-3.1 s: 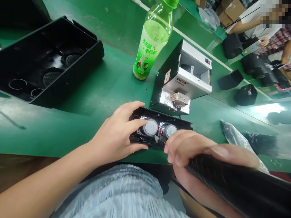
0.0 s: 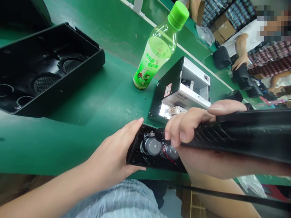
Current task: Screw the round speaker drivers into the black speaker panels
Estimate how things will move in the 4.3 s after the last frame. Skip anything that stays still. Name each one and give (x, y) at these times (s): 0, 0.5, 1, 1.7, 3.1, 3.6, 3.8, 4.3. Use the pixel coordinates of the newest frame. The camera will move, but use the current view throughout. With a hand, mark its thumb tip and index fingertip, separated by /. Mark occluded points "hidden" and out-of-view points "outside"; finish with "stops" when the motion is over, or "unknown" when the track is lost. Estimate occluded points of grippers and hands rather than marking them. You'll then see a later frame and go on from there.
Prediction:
black electric screwdriver: (232, 133) (249, 146) outside outside hidden outside hidden hidden
small metal screw: hidden hidden (161, 160) (178, 155) (175, 104) (161, 104) hidden hidden
left hand: (145, 163)/(143, 120) (147, 173)/(142, 120) (159, 157)/(165, 159) (206, 165)/(181, 171) (174, 108)/(173, 105) (154, 104)/(162, 107) (181, 79)/(188, 83) (141, 169)/(140, 113)

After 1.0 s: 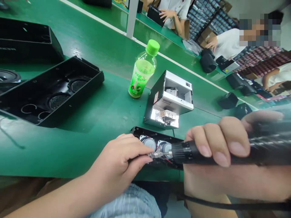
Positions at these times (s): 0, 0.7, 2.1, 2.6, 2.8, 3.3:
black electric screwdriver: (234, 138) outside outside (253, 91) (290, 117) (245, 129)
small metal screw: (151, 155) (162, 148) (156, 109) (146, 109) hidden hidden
left hand: (149, 153)/(155, 154) (182, 154)/(167, 162) (155, 111)/(156, 109) (140, 109)/(147, 111) (162, 89)/(170, 91) (138, 168)/(133, 118)

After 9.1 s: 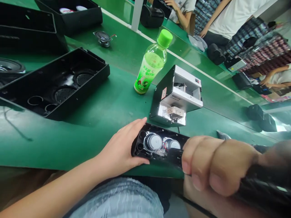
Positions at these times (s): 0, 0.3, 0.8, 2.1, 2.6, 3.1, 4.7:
black electric screwdriver: hidden (199, 164) (181, 151) hidden (252, 151) (283, 130) (209, 115)
black speaker panel: (161, 146) (162, 144) (161, 145) (158, 141) (152, 156) outside (193, 61)
round speaker driver: (103, 38) (103, 38) (103, 38) (103, 38) (103, 38) (103, 38) (134, 144)
left hand: (147, 160)/(146, 118) (149, 162)/(147, 118) (150, 163)/(147, 118) (148, 163)/(150, 120) (124, 175)/(137, 124) outside (136, 155)/(137, 106)

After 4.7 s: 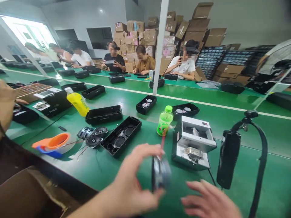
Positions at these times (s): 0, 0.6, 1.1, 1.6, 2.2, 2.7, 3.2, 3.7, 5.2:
black speaker panel: (121, 136) (125, 133) (168, 192) (174, 190) (173, 188) (171, 194) (167, 185) (167, 185) (158, 182)
round speaker driver: (160, 174) outside (199, 201) (182, 192) (183, 196) (182, 197) (179, 185) stops
round speaker driver: (94, 140) (94, 140) (94, 140) (94, 140) (94, 140) (96, 142) (106, 145) (197, 217) (158, 182)
left hand: (160, 177)/(158, 148) (131, 139)/(123, 122) (152, 198)/(172, 175) (154, 211)/(169, 167) outside/(171, 167) (103, 144)/(99, 145) (99, 147)/(99, 155) (152, 203)/(154, 173) (146, 176)/(153, 163)

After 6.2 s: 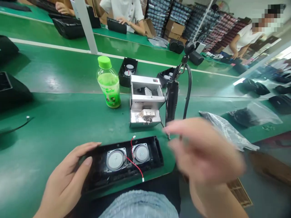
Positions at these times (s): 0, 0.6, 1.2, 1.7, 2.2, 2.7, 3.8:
black electric screwdriver: (172, 102) (210, 92) (176, 80) (182, 75) (189, 75) (186, 72) (186, 72)
black speaker panel: (124, 162) (118, 151) (115, 156) (115, 157) (118, 161) (118, 160) (130, 155)
left hand: (91, 157)/(96, 146) (128, 159)/(132, 148) (133, 152)/(136, 143) (133, 154)/(135, 142) (134, 163)/(138, 146) (114, 177)/(119, 137) (144, 153)/(146, 150)
right hand: (139, 165)/(128, 151) (222, 89)/(192, 87) (193, 65)/(161, 71) (194, 75)/(162, 72) (205, 78)/(168, 64) (195, 85)/(170, 62) (200, 82)/(168, 69)

